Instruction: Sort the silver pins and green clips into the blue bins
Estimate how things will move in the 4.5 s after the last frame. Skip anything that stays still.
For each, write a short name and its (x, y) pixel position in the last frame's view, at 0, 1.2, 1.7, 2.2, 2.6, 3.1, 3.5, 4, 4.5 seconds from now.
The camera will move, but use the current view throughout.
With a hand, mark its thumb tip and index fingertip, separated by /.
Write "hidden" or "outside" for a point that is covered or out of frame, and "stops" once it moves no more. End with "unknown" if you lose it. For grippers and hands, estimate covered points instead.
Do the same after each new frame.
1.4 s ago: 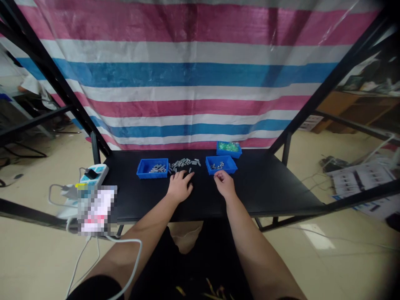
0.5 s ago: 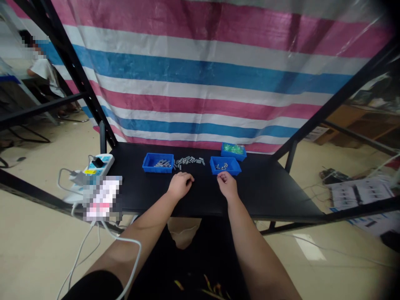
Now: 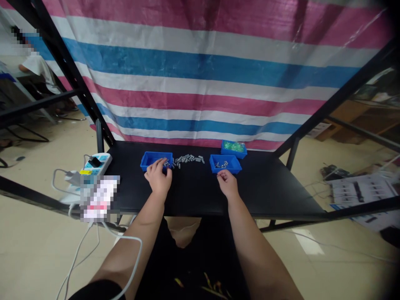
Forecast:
left hand: (168, 168)/(167, 161) (173, 173)/(174, 167) (178, 176)/(178, 169) (178, 175)/(179, 172) (173, 165)/(175, 164) (161, 169)/(161, 168) (165, 171)/(166, 167) (184, 173)/(184, 167) (182, 172)/(185, 170)

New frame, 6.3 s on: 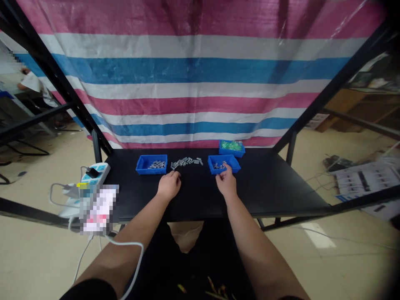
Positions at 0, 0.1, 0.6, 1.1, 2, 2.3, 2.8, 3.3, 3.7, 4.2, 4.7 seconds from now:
blue bin with long silver pins: (152, 164) (152, 164) (152, 164) (152, 164) (152, 164) (152, 164) (152, 163) (158, 170) (151, 171) (151, 168) (152, 167)
blue bin with short silver parts: (224, 164) (224, 165) (208, 172) (195, 178) (187, 189) stops
left hand: (178, 179)/(180, 177) (179, 179)/(182, 178) (181, 177)/(183, 175) (182, 179)/(186, 177) (176, 179)/(175, 178) (175, 178)/(174, 178) (150, 168)/(145, 164) (148, 172)/(144, 168) (138, 175)/(136, 171) (139, 172)/(138, 169) (167, 174)/(168, 173)
right hand: (219, 175)/(221, 166) (218, 175)/(219, 168) (205, 184)/(201, 178) (207, 180)/(207, 173) (203, 173)/(201, 171) (195, 166)/(192, 164) (192, 167)/(190, 165) (192, 167)/(191, 166) (193, 165)/(191, 165) (197, 172)/(196, 174) (202, 166)/(201, 167)

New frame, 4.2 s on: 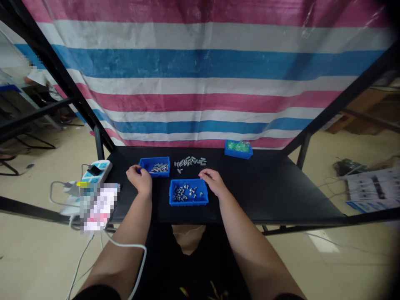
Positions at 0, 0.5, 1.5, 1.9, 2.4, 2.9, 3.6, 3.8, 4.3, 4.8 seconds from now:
blue bin with long silver pins: (154, 167) (154, 166) (150, 164) (150, 164) (150, 164) (150, 163) (156, 154) (160, 153) stops
left hand: (141, 171)/(140, 168) (170, 175)/(171, 173) (174, 173)/(179, 171) (177, 176)/(183, 172) (163, 167)/(165, 166) (167, 169)/(163, 168) (157, 166)/(158, 162) (163, 168)/(161, 160) (173, 173)/(177, 164) (175, 170)/(175, 165)
right hand: (201, 173)/(200, 176) (207, 167)/(206, 168) (204, 170)/(203, 171) (206, 169)/(204, 167) (209, 168)/(207, 166) stops

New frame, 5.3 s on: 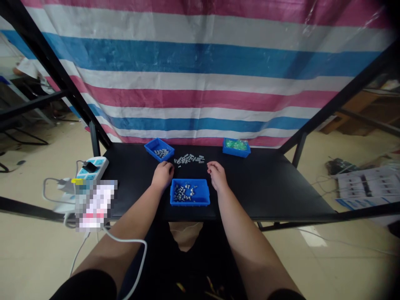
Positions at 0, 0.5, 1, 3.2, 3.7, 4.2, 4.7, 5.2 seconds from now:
blue bin with short silver parts: (190, 192) (190, 192) (190, 192) (190, 192) (190, 192) (190, 192) (190, 192) (189, 183)
left hand: (172, 168)/(174, 169) (167, 163)/(166, 154) (177, 171)/(182, 165) (175, 170)/(179, 170) (176, 170)/(179, 170) (175, 167)/(175, 165) (181, 176)/(183, 171) (178, 171)/(176, 172)

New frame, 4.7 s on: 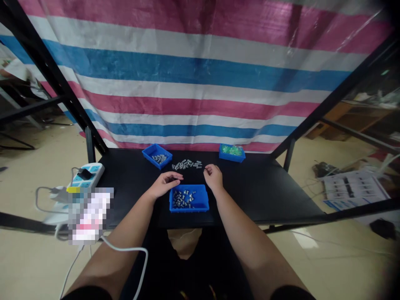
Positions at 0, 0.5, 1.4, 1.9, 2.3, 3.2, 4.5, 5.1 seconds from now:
blue bin with short silver parts: (189, 197) (188, 189) (189, 186) stops
left hand: (180, 182)/(182, 177) (177, 178)/(175, 178) (174, 174)/(173, 175) (174, 173)/(173, 175) (174, 172)/(173, 175) (174, 173)/(173, 172) (177, 185)/(178, 182) (169, 159)/(166, 158)
right hand: (206, 170)/(205, 169) (204, 167)/(199, 164) (205, 171)/(206, 170) (203, 170)/(201, 167) (206, 170)/(201, 167) (208, 166)/(210, 166) (201, 169)/(200, 170) (202, 169)/(201, 170)

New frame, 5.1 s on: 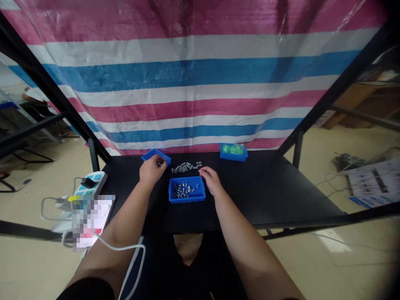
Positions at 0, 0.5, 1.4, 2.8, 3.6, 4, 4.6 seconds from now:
left hand: (166, 163)/(163, 162) (171, 171)/(175, 169) (171, 177)/(172, 176) (174, 178)/(180, 174) (170, 181)/(172, 181) (156, 167)/(157, 166) (156, 167)/(159, 164)
right hand: (200, 171)/(200, 172) (200, 170)/(200, 172) (206, 169)/(204, 163) (202, 170)/(199, 169) (203, 173)/(196, 166) (202, 175)/(194, 172) (204, 173)/(201, 172)

